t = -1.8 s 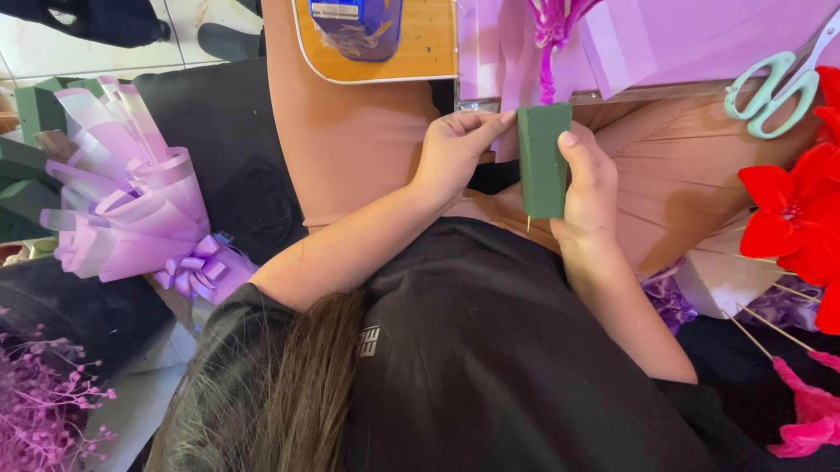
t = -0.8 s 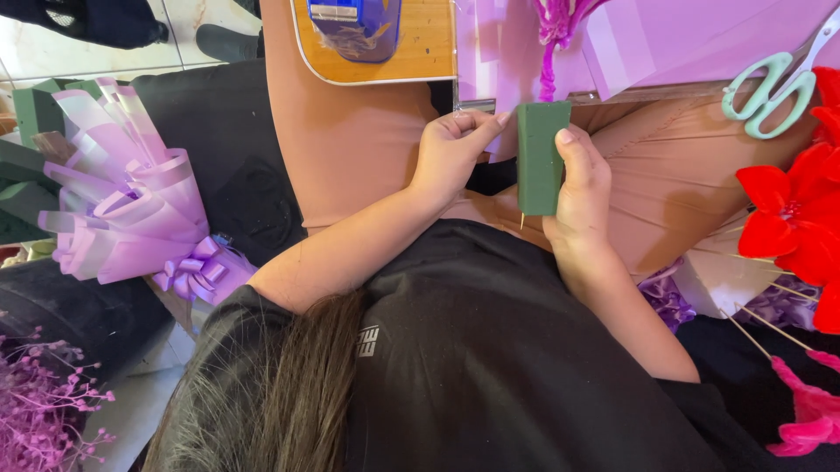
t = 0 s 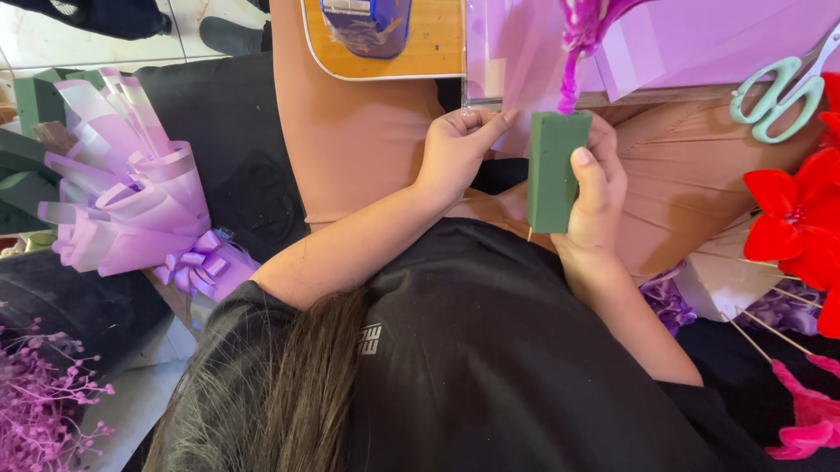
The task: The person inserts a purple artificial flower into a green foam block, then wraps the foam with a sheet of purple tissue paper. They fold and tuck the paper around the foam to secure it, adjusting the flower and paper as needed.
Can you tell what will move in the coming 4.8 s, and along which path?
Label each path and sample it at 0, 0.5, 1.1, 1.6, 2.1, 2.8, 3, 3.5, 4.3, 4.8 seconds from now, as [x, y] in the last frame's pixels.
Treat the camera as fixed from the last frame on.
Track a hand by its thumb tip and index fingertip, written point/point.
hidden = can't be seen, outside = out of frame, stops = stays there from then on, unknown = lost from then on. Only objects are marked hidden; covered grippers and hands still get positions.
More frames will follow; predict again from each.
green foam block with purple flower: [555, 164] [547, 166] [543, 156] [541, 155] [541, 155] [535, 155] stops
left hand: [511, 113]/[509, 127] [511, 110]/[508, 126] [512, 112]/[510, 126] [512, 112]/[515, 125] [512, 113]/[516, 122] [533, 129]/[518, 124] [525, 120]/[518, 123] [499, 115]/[511, 120] [497, 117]/[507, 119] [535, 130]/[519, 125]
right hand: [574, 147]/[570, 144] [565, 149]/[562, 160] [562, 134]/[562, 148] [561, 134]/[558, 144] [565, 135]/[577, 133] [545, 136]/[562, 123] [538, 140]/[557, 120] [544, 141]/[559, 122] [534, 138]/[552, 115] [547, 140]/[548, 132]

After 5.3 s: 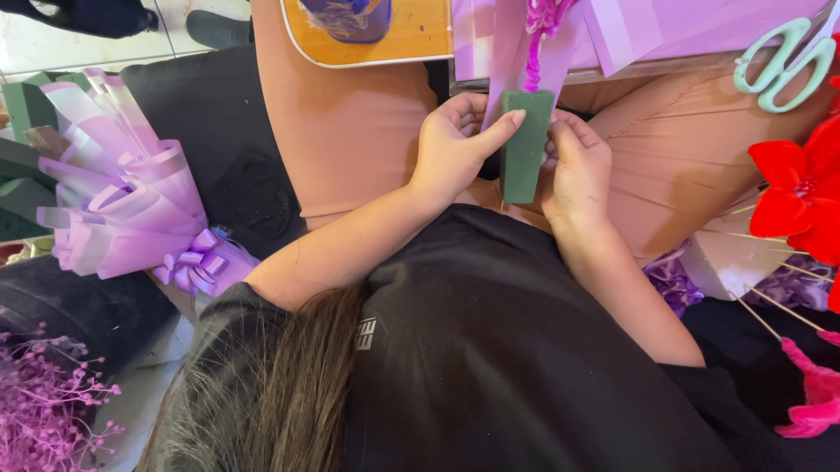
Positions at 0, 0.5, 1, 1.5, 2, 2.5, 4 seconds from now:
left hand: [525, 115]/[508, 109] [527, 117]/[510, 111] [523, 117]/[509, 111] [519, 116]/[507, 111] [520, 113]/[507, 109] [518, 111]/[509, 109] [503, 105]/[515, 107]
right hand: [545, 117]/[541, 113] [545, 118]/[547, 114] [544, 117]/[546, 115] [544, 117]/[553, 114] [549, 123]/[549, 116] [521, 136]/[551, 120] [529, 133]/[556, 120]

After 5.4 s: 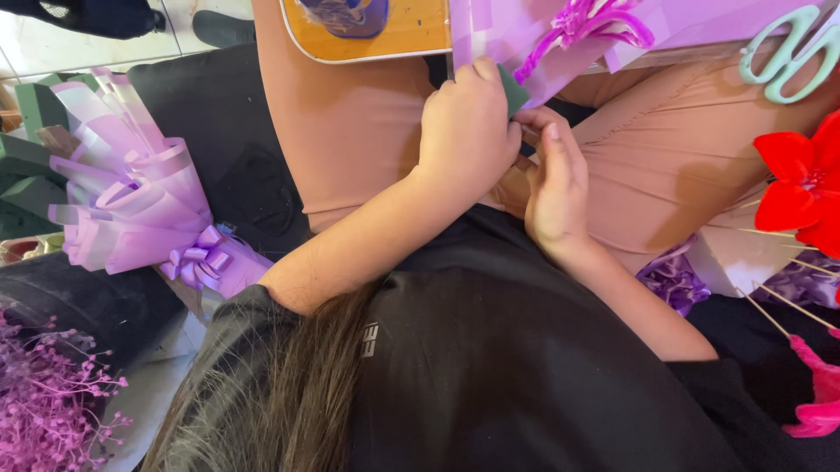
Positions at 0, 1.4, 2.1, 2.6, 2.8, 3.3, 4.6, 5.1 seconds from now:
green foam block with purple flower: [513, 94] [422, 114] [409, 111] [418, 111] [424, 112] [445, 112] stops
translucent purple wrapping sheet: [558, 52] outside outside outside outside [716, 3] [737, 50] [748, 36]
left hand: [506, 122]/[483, 85] [446, 117]/[415, 73] [428, 116]/[393, 78] [453, 118]/[407, 78] [455, 117]/[416, 79] [458, 119]/[440, 77] [464, 114]/[439, 71] [470, 112]/[441, 73]
right hand: [554, 127]/[522, 118] outside outside outside outside [634, 28]/[499, 2] unknown

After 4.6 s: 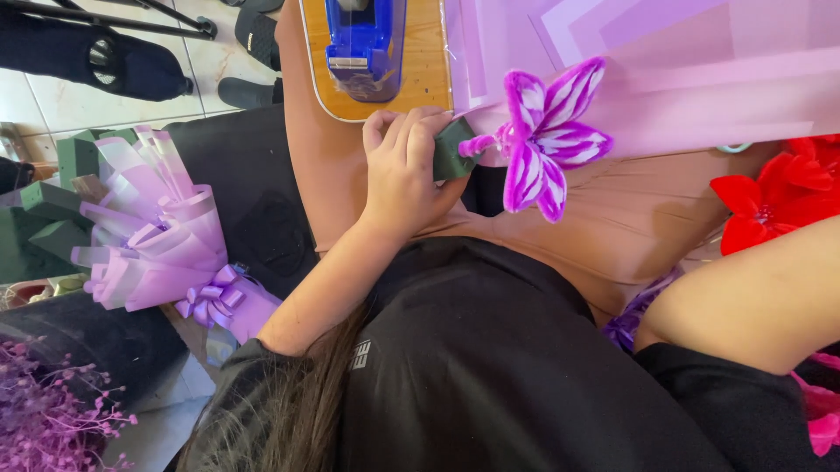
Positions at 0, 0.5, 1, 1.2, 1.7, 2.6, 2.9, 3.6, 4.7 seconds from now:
green foam block with purple flower: [451, 149] [455, 150] [442, 137] [444, 129] [438, 125] [461, 139] [465, 138] [464, 136] hidden
translucent purple wrapping sheet: [682, 102] [689, 92] [612, 32] [591, 21] [556, 13] [603, 16] [610, 16] [608, 19] [604, 10]
left hand: [469, 154]/[449, 120] [474, 152]/[450, 122] [465, 140]/[430, 122] [468, 133]/[431, 123] [461, 139]/[422, 125] [486, 146]/[444, 122] [492, 150]/[448, 123] [488, 149]/[446, 119] [479, 139]/[464, 114]

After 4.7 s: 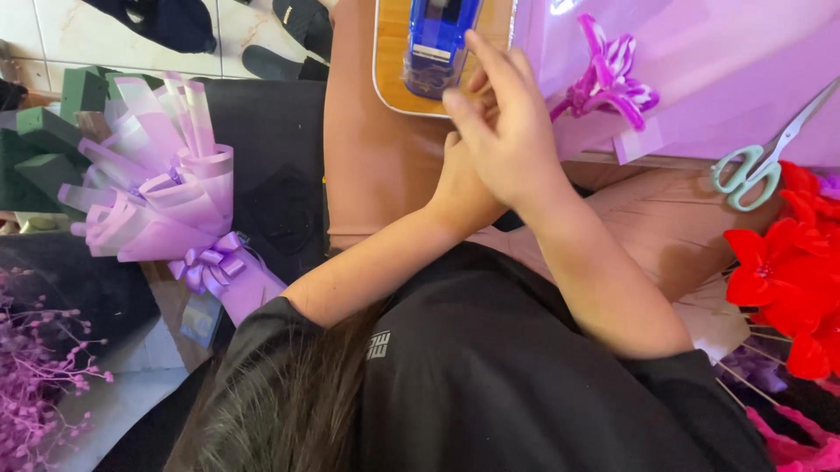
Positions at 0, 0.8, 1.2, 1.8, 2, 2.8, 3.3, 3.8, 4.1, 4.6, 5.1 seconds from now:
green foam block with purple flower: hidden [540, 133] [553, 131] [541, 132] [537, 132] [535, 131] [546, 179] [572, 279] [559, 270] [531, 242] [543, 246]
translucent purple wrapping sheet: [669, 59] [675, 84] [682, 99] [672, 91] [672, 91] [665, 84] [694, 180] [685, 324] [676, 309] [663, 260] [674, 279]
strip of clear tape: hidden [501, 91] [542, 181] [518, 124] [515, 120] [510, 120] [524, 142] [528, 196] [507, 197] [515, 190] [552, 173]
left hand: [523, 154]/[515, 128] [569, 164]/[554, 125] [579, 165]/[566, 122] [566, 166]/[559, 121] [564, 166]/[556, 124] [562, 161]/[549, 122] [570, 216]/[551, 171] [574, 311]/[561, 262] [564, 304]/[547, 260] [549, 280]/[522, 233] [558, 293]/[538, 242]
right hand: [453, 99]/[459, 48] [565, 192]/[552, 207] [561, 196]/[551, 210] [583, 155]/[584, 168] [582, 154]/[582, 163] [567, 139]/[570, 144] [536, 88]/[536, 108] [454, 84]/[483, 112] [428, 131]/[440, 146] [475, 117]/[473, 121] [578, 105]/[582, 110]

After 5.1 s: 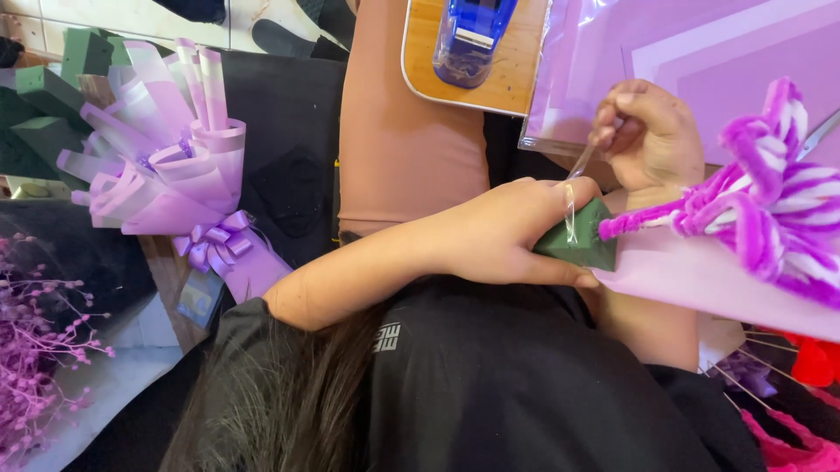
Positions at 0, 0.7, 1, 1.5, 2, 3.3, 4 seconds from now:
green foam block with purple flower: [579, 239] [585, 133] [591, 100] [616, 101] [624, 124] [653, 123] [646, 130]
translucent purple wrapping sheet: [715, 278] [706, 53] [694, 33] [770, 90] [797, 105] [831, 125] [830, 129]
strip of clear tape: [577, 168] [626, 157] [680, 146] [665, 169] [638, 180] [670, 111] hidden
left hand: [592, 286]/[573, 234] [629, 174]/[617, 138] [637, 120]/[609, 98] [646, 128]/[613, 86] [630, 149]/[613, 107] [637, 90]/[636, 97] [632, 89]/[630, 108]
right hand: [611, 100]/[615, 105] [705, 149]/[703, 136] [723, 183]/[728, 185] [688, 206]/[680, 207] [637, 208]/[632, 212] [688, 113]/[690, 117] [681, 109]/[684, 136]

